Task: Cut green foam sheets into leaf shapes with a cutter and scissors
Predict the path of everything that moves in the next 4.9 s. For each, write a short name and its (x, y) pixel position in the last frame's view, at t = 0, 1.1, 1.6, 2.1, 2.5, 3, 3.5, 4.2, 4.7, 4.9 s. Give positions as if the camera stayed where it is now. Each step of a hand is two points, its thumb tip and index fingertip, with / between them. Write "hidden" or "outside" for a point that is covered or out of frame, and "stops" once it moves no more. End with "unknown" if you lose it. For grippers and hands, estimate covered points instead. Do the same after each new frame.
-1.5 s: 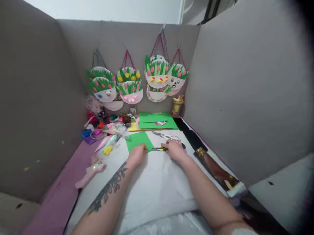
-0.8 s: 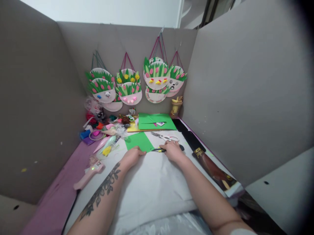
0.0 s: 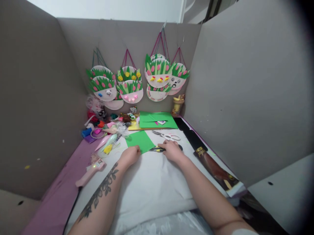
narrow green foam strip: hidden hidden hidden hidden (143, 157) (150, 148) (157, 137) (154, 134) (134, 139) (133, 139)
black and yellow cutter: (162, 149) (161, 149) (162, 150) (156, 156) (152, 158) (165, 142) (167, 146) stops
left hand: (139, 152)/(139, 154) (145, 153)/(147, 155) unknown
right hand: (165, 151)/(158, 146) (165, 151)/(158, 148) (165, 151)/(157, 148) (158, 157)/(151, 153) (155, 159)/(148, 156) (166, 146)/(164, 139) (153, 143)/(153, 146) (161, 136)/(163, 137) (161, 139)/(161, 141) (173, 137)/(171, 136)

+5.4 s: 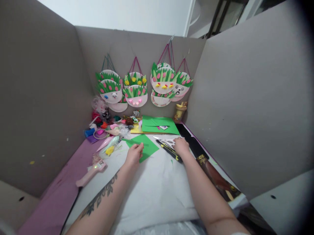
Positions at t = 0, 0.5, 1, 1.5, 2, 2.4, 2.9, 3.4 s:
narrow green foam strip: (134, 142) (125, 140) (124, 138) (123, 138) (124, 137) (124, 136) (127, 136) (129, 135)
white-handled scissors: (167, 142) (152, 148) (148, 152) (147, 152) (148, 152) (149, 153) (150, 154) hidden
left hand: (145, 142)/(141, 148) (140, 139)/(137, 140) (139, 140)/(135, 140) (139, 141)/(135, 140) (139, 141)/(135, 140) (140, 141)/(135, 141) (141, 142)/(134, 142) (141, 142)/(138, 143)
right hand: (174, 145)/(174, 142) (153, 161)/(154, 160) (152, 169)/(151, 166) (150, 169)/(151, 166) (152, 168)/(152, 166) (153, 167)/(154, 166) (155, 167)/(156, 166) unknown

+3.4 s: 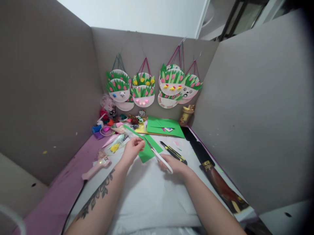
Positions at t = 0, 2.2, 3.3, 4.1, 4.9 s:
narrow green foam strip: (134, 133) (138, 136) (152, 142) (142, 139) (128, 135)
white-handled scissors: hidden (156, 155) (168, 140) (165, 142) (152, 153)
left hand: (146, 141)/(143, 143) (146, 144)/(143, 149) (154, 149)/(152, 152) (154, 148)/(149, 152) (142, 138)/(141, 142)

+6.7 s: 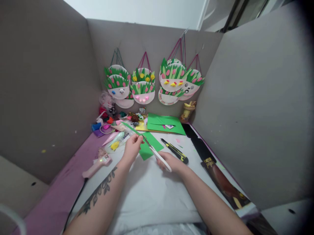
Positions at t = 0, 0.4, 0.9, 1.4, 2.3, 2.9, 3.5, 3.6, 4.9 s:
narrow green foam strip: (134, 131) (134, 130) (135, 130) (137, 130) (139, 133) (141, 134) (139, 134) (139, 134) (141, 136)
right hand: (157, 164)/(159, 163) (158, 164)/(159, 163) (160, 165)/(160, 163) (163, 165)/(162, 163) stops

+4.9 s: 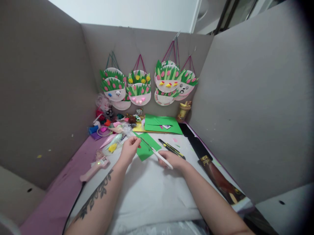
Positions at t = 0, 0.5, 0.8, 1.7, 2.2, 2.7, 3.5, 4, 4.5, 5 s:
narrow green foam strip: (138, 137) (139, 137) (139, 139) (150, 149) (154, 155) (158, 159) (151, 153) (151, 153) (127, 131) (128, 131)
white-handled scissors: (156, 152) (156, 152) (155, 151) (162, 140) (165, 138) (167, 137) (163, 139) (161, 141) (151, 150) (150, 153)
left hand: (142, 139)/(140, 144) (143, 141)/(141, 145) (143, 140)/(141, 145) (153, 146)/(149, 149) (152, 151)/(154, 150) (154, 155)/(159, 152) (152, 147)/(150, 149) (151, 146)/(149, 150) (136, 135)/(135, 139) (137, 137)/(135, 140)
right hand: (162, 165)/(161, 163) (161, 165)/(161, 163) (161, 163)/(161, 161) (153, 152)/(157, 149) (157, 149)/(159, 149) (158, 150)/(160, 147) (155, 151)/(158, 148) (154, 152)/(159, 150) (153, 166)/(154, 163) (154, 170)/(154, 165)

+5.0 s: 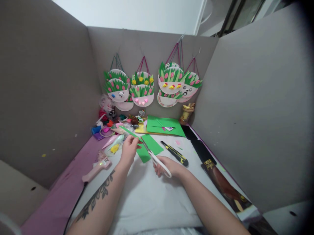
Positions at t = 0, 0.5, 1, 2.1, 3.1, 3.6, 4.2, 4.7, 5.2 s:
narrow green foam strip: (130, 133) (131, 133) (131, 133) (135, 133) (137, 134) (137, 134) (139, 135) stops
left hand: (139, 138)/(138, 141) (140, 138)/(138, 141) (140, 138)/(138, 142) (143, 139)/(141, 143) (146, 141)/(142, 145) (144, 140)/(141, 144) stops
right hand: (156, 172)/(156, 168) (155, 171)/(156, 167) (157, 169)/(156, 166) (158, 169)/(158, 165) (159, 167)/(161, 166) (162, 169)/(162, 166) stops

